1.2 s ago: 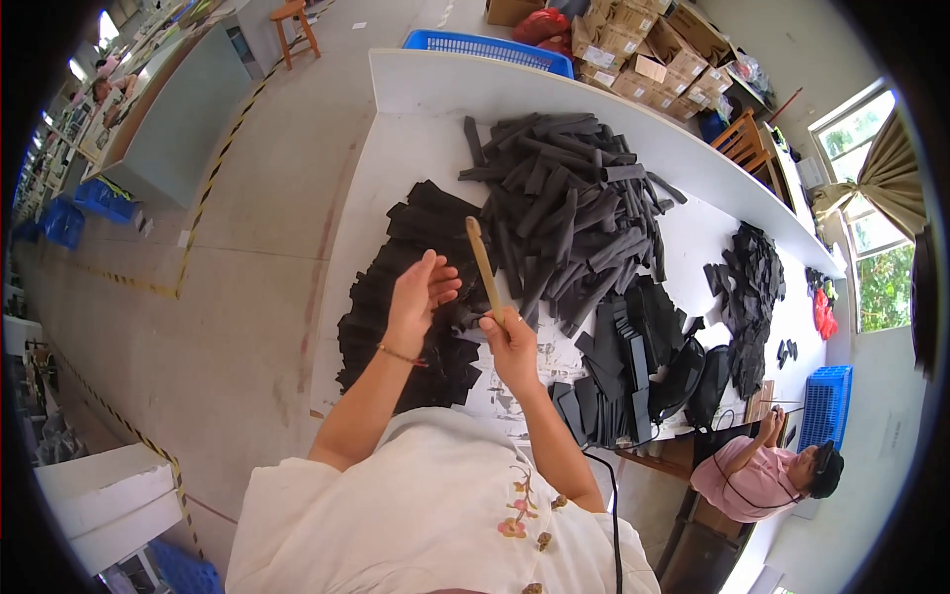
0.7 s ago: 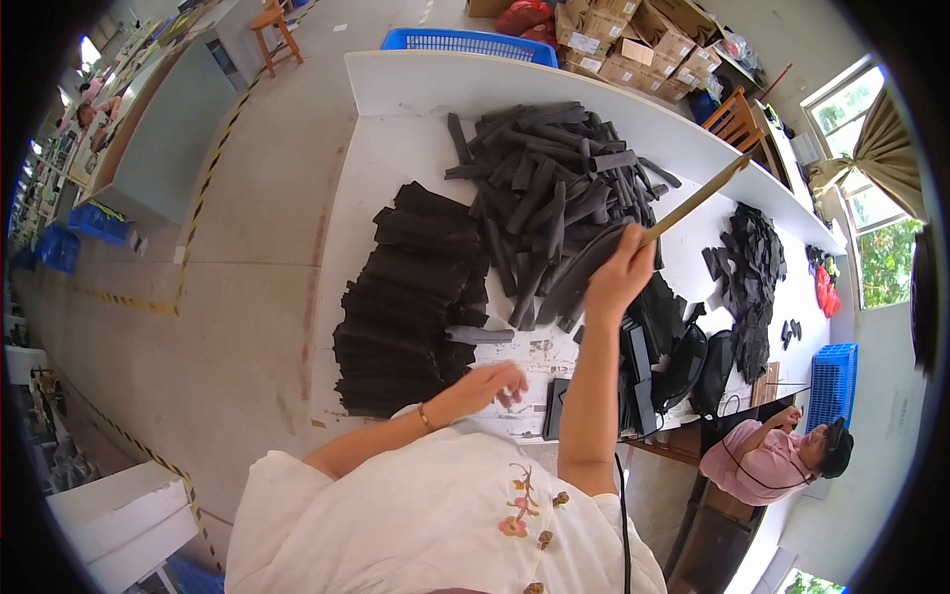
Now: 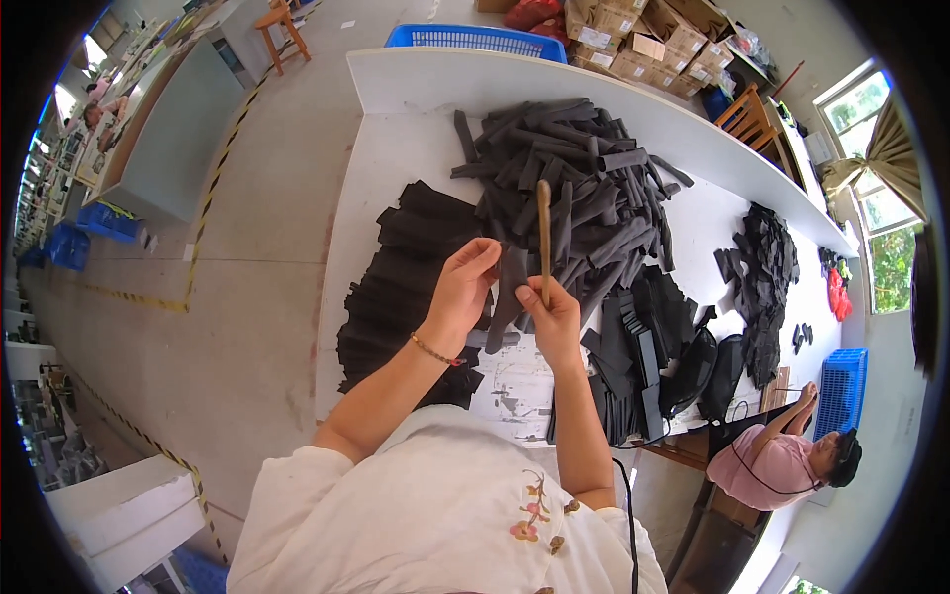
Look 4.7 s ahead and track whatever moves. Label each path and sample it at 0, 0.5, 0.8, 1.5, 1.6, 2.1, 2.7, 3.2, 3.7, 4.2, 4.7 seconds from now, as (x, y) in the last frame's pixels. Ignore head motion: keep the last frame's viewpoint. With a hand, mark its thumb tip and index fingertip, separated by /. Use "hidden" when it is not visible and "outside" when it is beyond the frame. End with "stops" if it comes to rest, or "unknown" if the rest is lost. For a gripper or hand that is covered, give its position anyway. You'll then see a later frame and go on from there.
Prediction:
flat wooden stick: (545, 242) (706, 152) (563, 231) (620, 264) (580, 242) (570, 275) (660, 192) (493, 353) (486, 399) (540, 370) (684, 276)
dark grey fabric sleeve: (508, 297) (637, 165) hidden hidden hidden hidden hidden hidden hidden hidden hidden
dark grey fabric sleeve: hidden hidden hidden (529, 250) (517, 238) (519, 283) (615, 174) hidden hidden hidden hidden
left hand: (497, 248)/(503, 252) (537, 318)/(543, 323) (514, 269)/(519, 272) (537, 259)/(538, 260) (529, 256)/(531, 257) (526, 312)/(530, 297) (406, 302)/(414, 295) (462, 425)/(501, 416) (397, 442)/(388, 434) (387, 451)/(392, 452) (290, 412)/(119, 423)
right hand: (519, 289)/(522, 290) (653, 183)/(656, 187) (562, 271)/(570, 262) (578, 289)/(581, 283) (546, 285)/(556, 276) (535, 324)/(540, 313) (623, 226)/(638, 217) (496, 365)/(493, 371) (483, 366)/(476, 368) (512, 384)/(505, 384) (600, 332)/(591, 305)

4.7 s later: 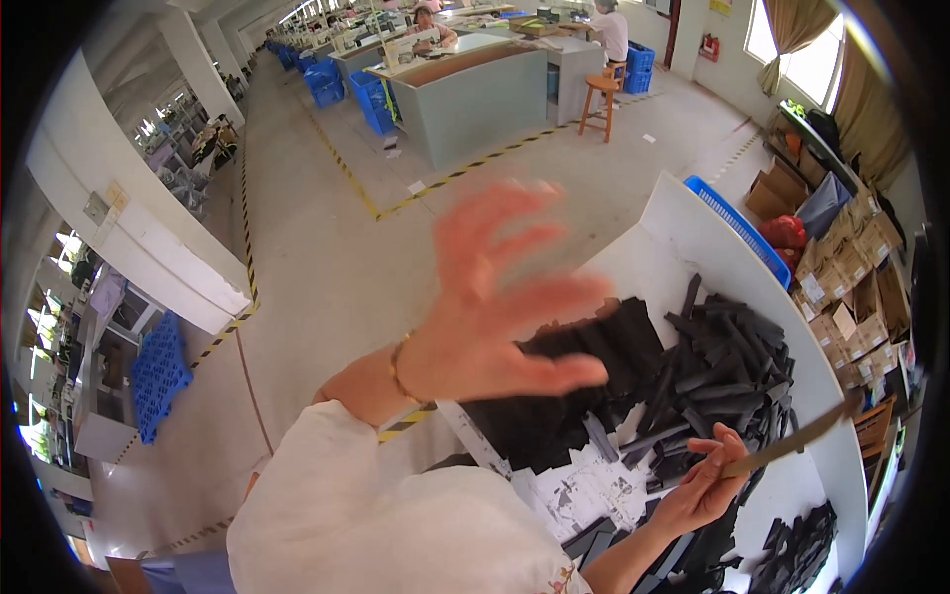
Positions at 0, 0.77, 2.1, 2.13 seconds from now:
flat wooden stick: (787, 444) (563, 476) (560, 495) (557, 494)
left hand: (592, 325)/(579, 208) (558, 449)/(556, 444) (559, 473)/(555, 473) (557, 472)/(553, 473)
right hand: (723, 452)/(728, 434) (564, 505)/(563, 499) (503, 466)/(517, 457) (509, 470)/(524, 461)

